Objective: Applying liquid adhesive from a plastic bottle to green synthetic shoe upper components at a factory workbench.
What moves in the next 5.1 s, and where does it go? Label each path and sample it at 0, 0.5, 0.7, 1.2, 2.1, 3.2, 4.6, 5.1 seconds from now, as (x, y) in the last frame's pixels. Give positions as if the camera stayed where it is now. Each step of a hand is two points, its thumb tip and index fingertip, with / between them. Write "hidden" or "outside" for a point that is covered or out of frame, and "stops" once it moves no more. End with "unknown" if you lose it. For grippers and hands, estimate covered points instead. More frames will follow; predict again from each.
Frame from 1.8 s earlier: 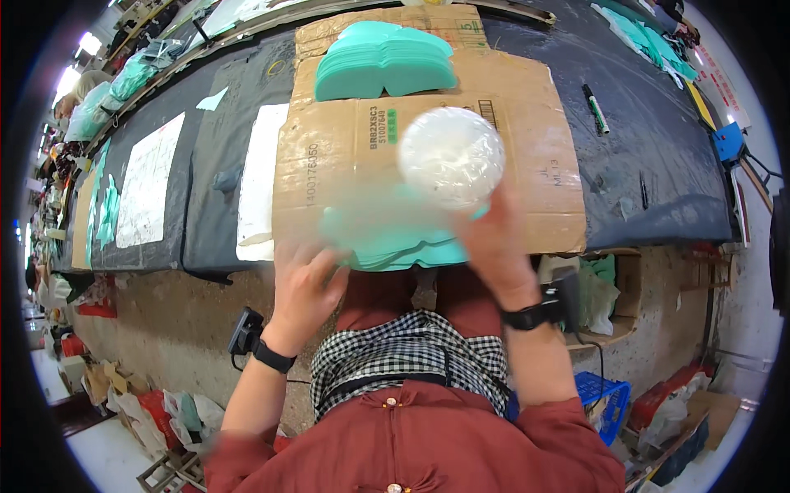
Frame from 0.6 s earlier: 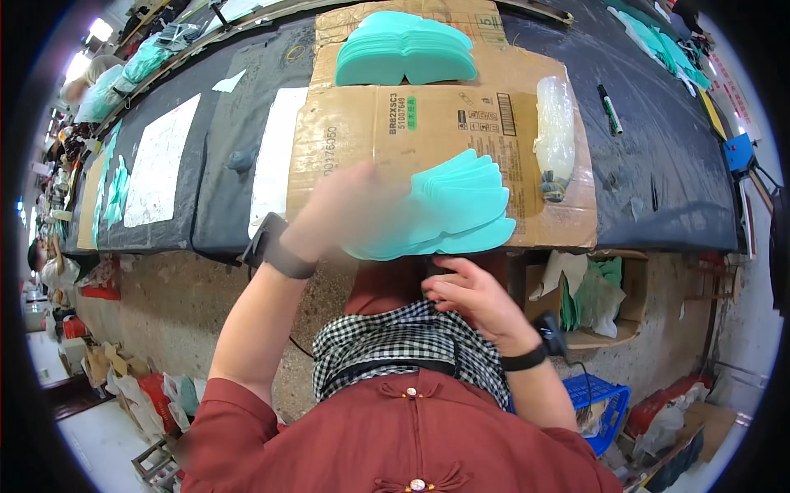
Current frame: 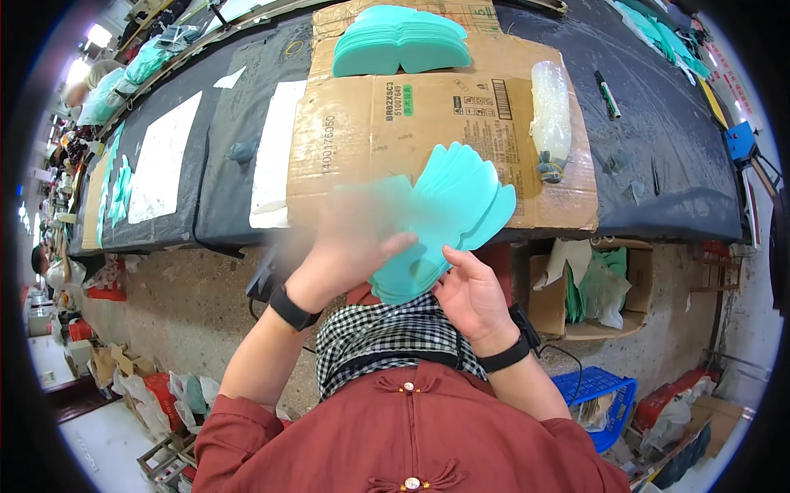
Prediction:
fanned bunch of green shoe pieces: (438, 222) (508, 241) (623, 293) (619, 311) (588, 291) hidden hidden hidden
small bunch of green shoe pieces: (370, 203) (370, 203) (370, 203) (370, 203) (370, 203) (415, 207) (410, 208) (419, 222)
left hand: (415, 237)/(392, 223) (456, 291)/(448, 285) (437, 266)/(440, 257) (424, 286)/(426, 279) (438, 299)/(442, 290) (360, 253)/(363, 227) (370, 254)/(369, 233) (367, 267)/(360, 249)
right hand: (451, 247)/(438, 229) (523, 294)/(518, 255) (612, 325)/(627, 300) (623, 323)/(632, 318) (532, 342)/(537, 336) (419, 242)/(412, 179) (369, 185)/(391, 183) (395, 235)/(425, 212)

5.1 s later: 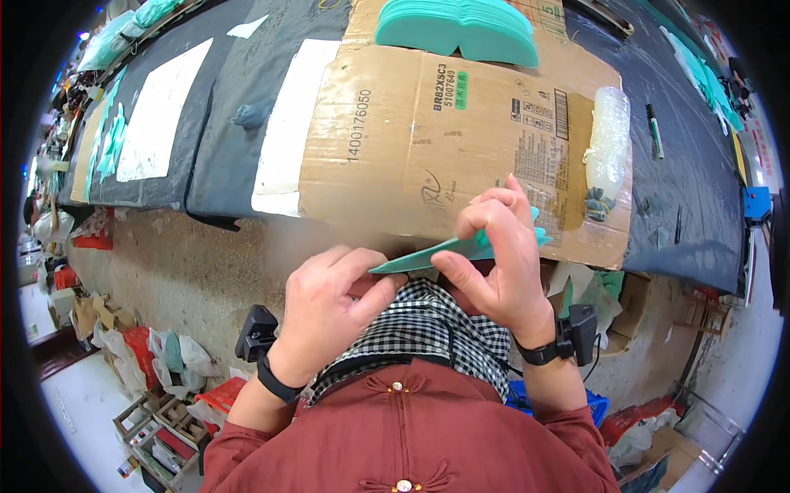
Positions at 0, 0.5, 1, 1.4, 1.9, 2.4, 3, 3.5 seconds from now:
small bunch of green shoe pieces: (459, 250) (466, 221) (524, 219) (649, 249) (641, 356) (583, 330) (564, 318) (562, 325)
left hand: (386, 283)/(381, 262) (403, 241)/(412, 199) (508, 255)/(490, 185) (569, 200)/(570, 178) (434, 184)/(433, 180) (480, 193)/(482, 184) (479, 169)/(483, 160) (484, 173)/(481, 170)
right hand: (430, 260)/(467, 238) (500, 270)/(529, 205) (458, 225)/(534, 161) (646, 239)/(641, 192) (648, 345)/(651, 342) (580, 329)/(600, 327) (570, 285)/(561, 284) (587, 257)/(594, 248)

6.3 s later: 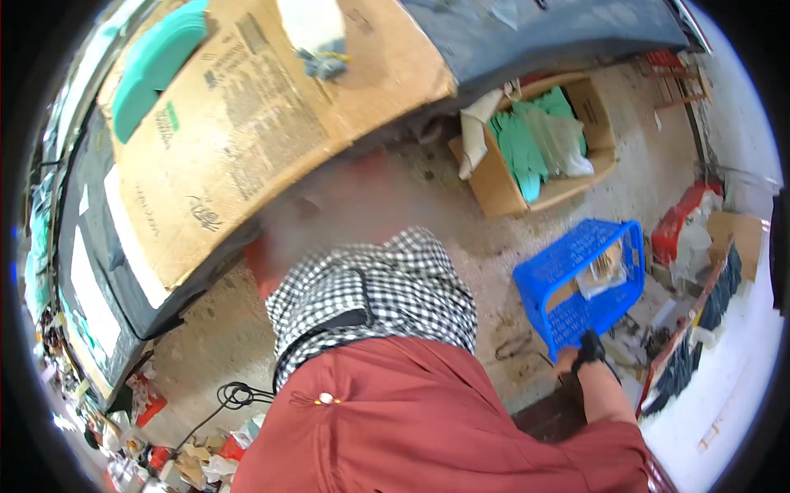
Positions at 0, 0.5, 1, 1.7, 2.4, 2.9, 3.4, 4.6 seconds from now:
thick stack of green shoe pieces: (157, 64) (157, 64) (157, 64) (191, 53) (169, 66) (166, 70) (164, 69) (204, 90)
right hand: (555, 381)/(563, 370) (504, 413)/(478, 400) (236, 353)/(233, 342) (171, 20)/(191, 1) (139, 92)/(147, 51) (150, 77)/(136, 62) (137, 73)/(141, 53) (142, 104)/(166, 89)

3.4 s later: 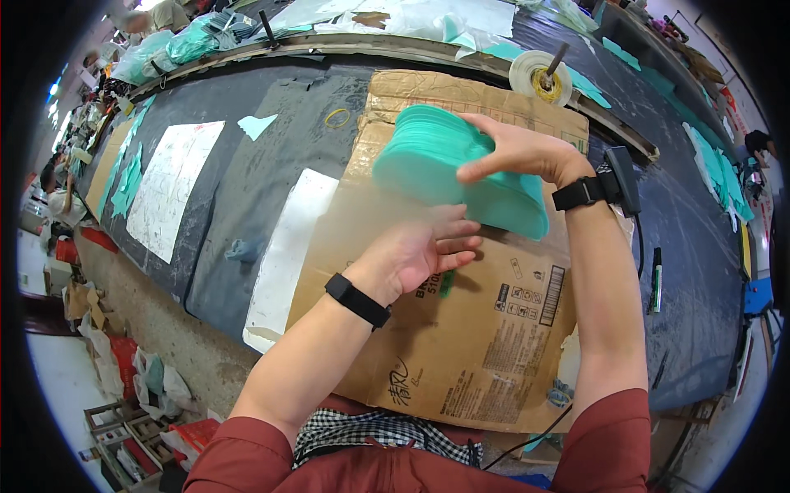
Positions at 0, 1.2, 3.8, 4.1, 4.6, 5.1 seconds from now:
translucent plastic glue bottle: (569, 362) (569, 362) (606, 304) (627, 359) (514, 454) (528, 420)
thick stack of green shoe pieces: (457, 171) (464, 259) (458, 280) stops
left hand: (458, 208)/(466, 216) (448, 292)/(471, 304) unknown
right hand: (462, 172)/(458, 120) (438, 219)/(451, 213) (600, 309)/(608, 291) (630, 392)/(623, 348) (445, 433)/(515, 411) (471, 389)/(535, 370)

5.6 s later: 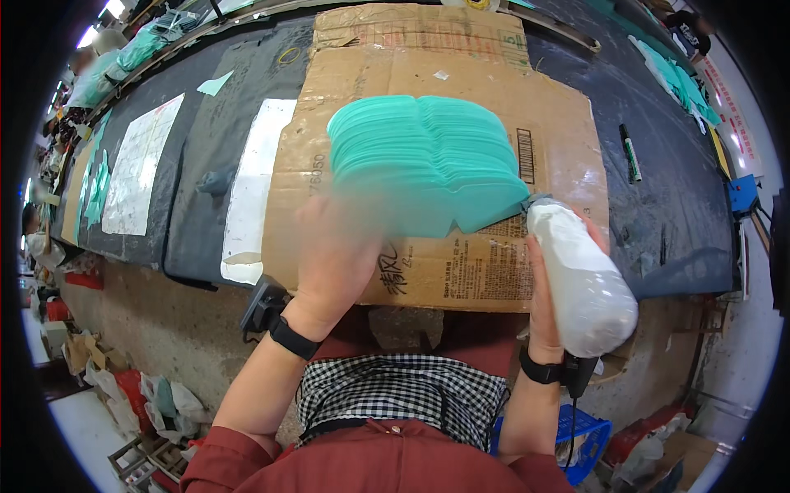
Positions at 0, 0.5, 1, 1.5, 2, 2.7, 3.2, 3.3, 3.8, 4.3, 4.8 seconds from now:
translucent plastic glue bottle: (578, 274) (569, 279) (347, 338) (404, 303) (507, 289) (578, 289) (533, 286) (592, 261) (646, 322) (641, 307) (618, 283)
single notched green shoe piece: (438, 207) (440, 207) (437, 213) (462, 212) (498, 206) (484, 211) (510, 219) (501, 220) (497, 213) (485, 242) (475, 225)
left hand: (374, 230)/(382, 200) (362, 227)/(378, 201) (296, 235)/(295, 189) (350, 249)/(349, 241) (380, 235)/(383, 224) (395, 211)/(382, 213) (398, 189)/(378, 164) (428, 216)/(421, 182) (433, 213)/(440, 174) (423, 227)/(432, 220) (405, 215)/(405, 205)
right hand: (522, 245)/(568, 213) (524, 241)/(563, 218) (353, 287)/(345, 257) (374, 262)/(388, 215) (451, 240)/(483, 198) (529, 248)/(575, 226) (498, 260)/(539, 222) (564, 245)/(596, 223) (642, 311)/(652, 293) (620, 297)/(654, 268) (573, 255)/(612, 235)

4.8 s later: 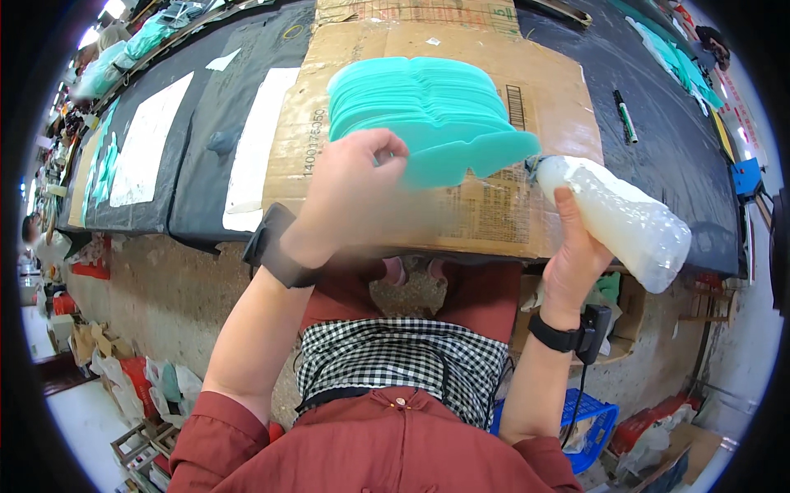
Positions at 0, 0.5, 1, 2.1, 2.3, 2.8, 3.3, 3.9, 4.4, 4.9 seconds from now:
translucent plastic glue bottle: (611, 218) (504, 214) (619, 173) (587, 167) (647, 199) (707, 258) (653, 258) (403, 191) (459, 138) (557, 233)
single notched green shoe piece: (459, 159) (454, 142) (445, 169) (425, 214) (435, 209) (459, 219) (453, 220) (442, 217) stops
left hand: (394, 159)/(394, 151) (365, 126)/(387, 151) (354, 116)/(386, 144) (368, 208)/(385, 200) (370, 203)/(389, 192) (392, 206)/(428, 194) (386, 254)/(401, 235) (324, 251)/(328, 232) (298, 238)/(301, 223) (275, 241)/(277, 226)
right hand: (561, 189)/(600, 172) (420, 202)/(456, 146) (554, 147)/(578, 129) (536, 184)/(559, 155) (598, 186)/(624, 163) (712, 261)/(712, 232) (627, 240)/(660, 198) (384, 226)/(380, 189) (404, 189)/(425, 163) (493, 236)/(516, 209)

